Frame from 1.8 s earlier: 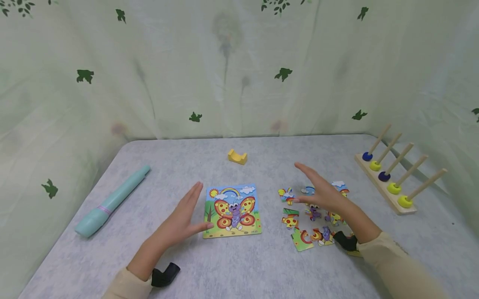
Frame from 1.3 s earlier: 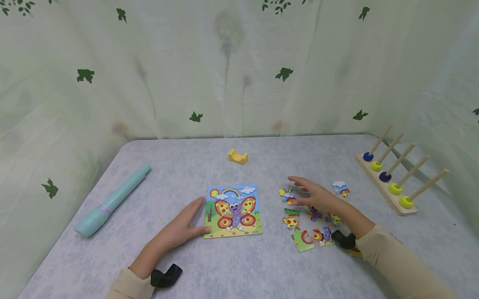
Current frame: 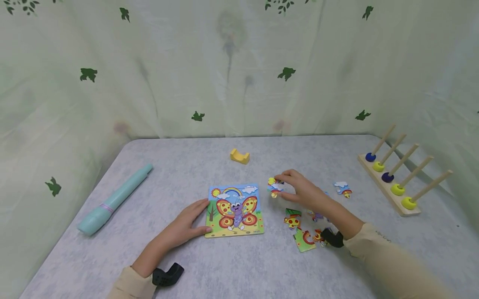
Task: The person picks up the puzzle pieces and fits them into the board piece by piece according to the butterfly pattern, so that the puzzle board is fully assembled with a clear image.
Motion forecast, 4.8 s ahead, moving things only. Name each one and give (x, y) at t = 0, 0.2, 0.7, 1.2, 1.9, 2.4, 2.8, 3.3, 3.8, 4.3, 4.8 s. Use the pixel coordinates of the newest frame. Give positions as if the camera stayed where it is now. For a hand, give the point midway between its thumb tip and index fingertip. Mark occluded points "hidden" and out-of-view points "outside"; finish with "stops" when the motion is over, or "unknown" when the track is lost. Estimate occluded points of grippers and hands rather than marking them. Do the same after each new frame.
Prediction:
sun puzzle piece: (275, 187) (255, 185) (221, 195) (223, 197) (219, 195) stops
right hand: (268, 187) (248, 186) (219, 198) (218, 198) (214, 195) (214, 194) (227, 188) (286, 176) (309, 183) (311, 190) (311, 187)

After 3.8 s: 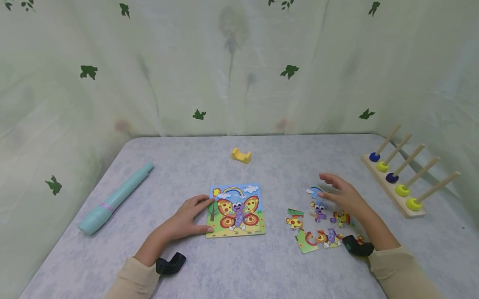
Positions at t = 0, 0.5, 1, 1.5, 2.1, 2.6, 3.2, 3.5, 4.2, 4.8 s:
rainbow puzzle piece: (315, 192) (318, 192) (319, 188) (297, 178) (236, 192) stops
right hand: (311, 183) (314, 190) (314, 188) (291, 180) (234, 191) (231, 195) (228, 194) (228, 194) (228, 194) (237, 187)

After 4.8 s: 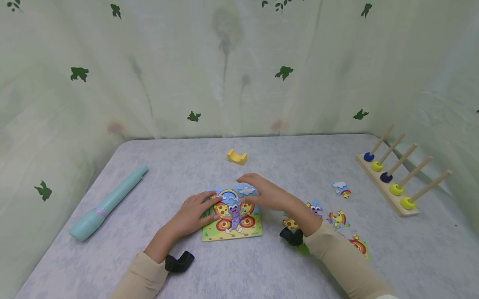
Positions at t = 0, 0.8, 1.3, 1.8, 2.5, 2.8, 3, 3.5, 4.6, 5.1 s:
cloud puzzle piece: (341, 189) (341, 189) (341, 189) (341, 189) (341, 191) (341, 192) (343, 193) (342, 192) (268, 189) (250, 193)
right hand: (233, 190) (322, 179) (330, 183) (331, 188) (332, 190) (332, 191) (332, 191) (331, 190) (261, 188) (242, 192)

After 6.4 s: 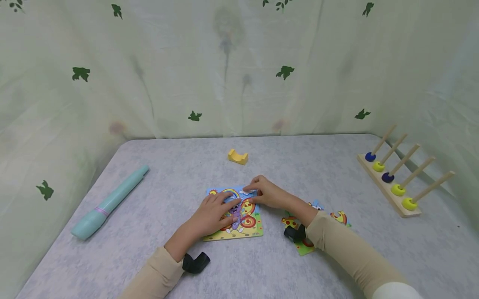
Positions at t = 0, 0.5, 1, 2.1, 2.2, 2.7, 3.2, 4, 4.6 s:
tree and wing puzzle piece: (289, 221) (289, 221) (289, 221) (289, 221) (289, 221) (291, 220) (288, 213) (260, 202) (219, 208)
left hand: (233, 209) (218, 209) (204, 213) unknown
right hand: (239, 195) (238, 197) (238, 195) (283, 206) (282, 210) (278, 221) (277, 213) (249, 201) (211, 204)

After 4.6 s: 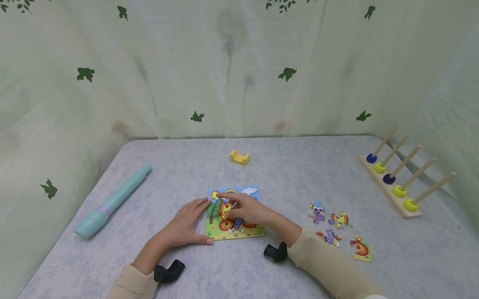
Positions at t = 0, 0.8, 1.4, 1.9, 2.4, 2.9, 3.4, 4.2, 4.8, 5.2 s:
right hand: (214, 204) (213, 210) (214, 211) (215, 211) (214, 210) (251, 190) (305, 196) (311, 206) (308, 210) (307, 210)

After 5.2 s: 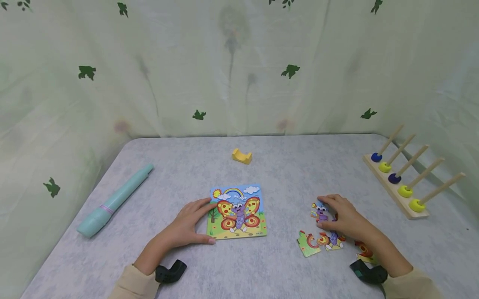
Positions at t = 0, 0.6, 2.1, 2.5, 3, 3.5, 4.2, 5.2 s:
butterfly face puzzle piece: (321, 213) (322, 210) (240, 213) (239, 211) stops
right hand: (310, 210) (310, 209) (231, 211) (227, 211) (227, 210) (235, 205) (319, 196) (330, 213)

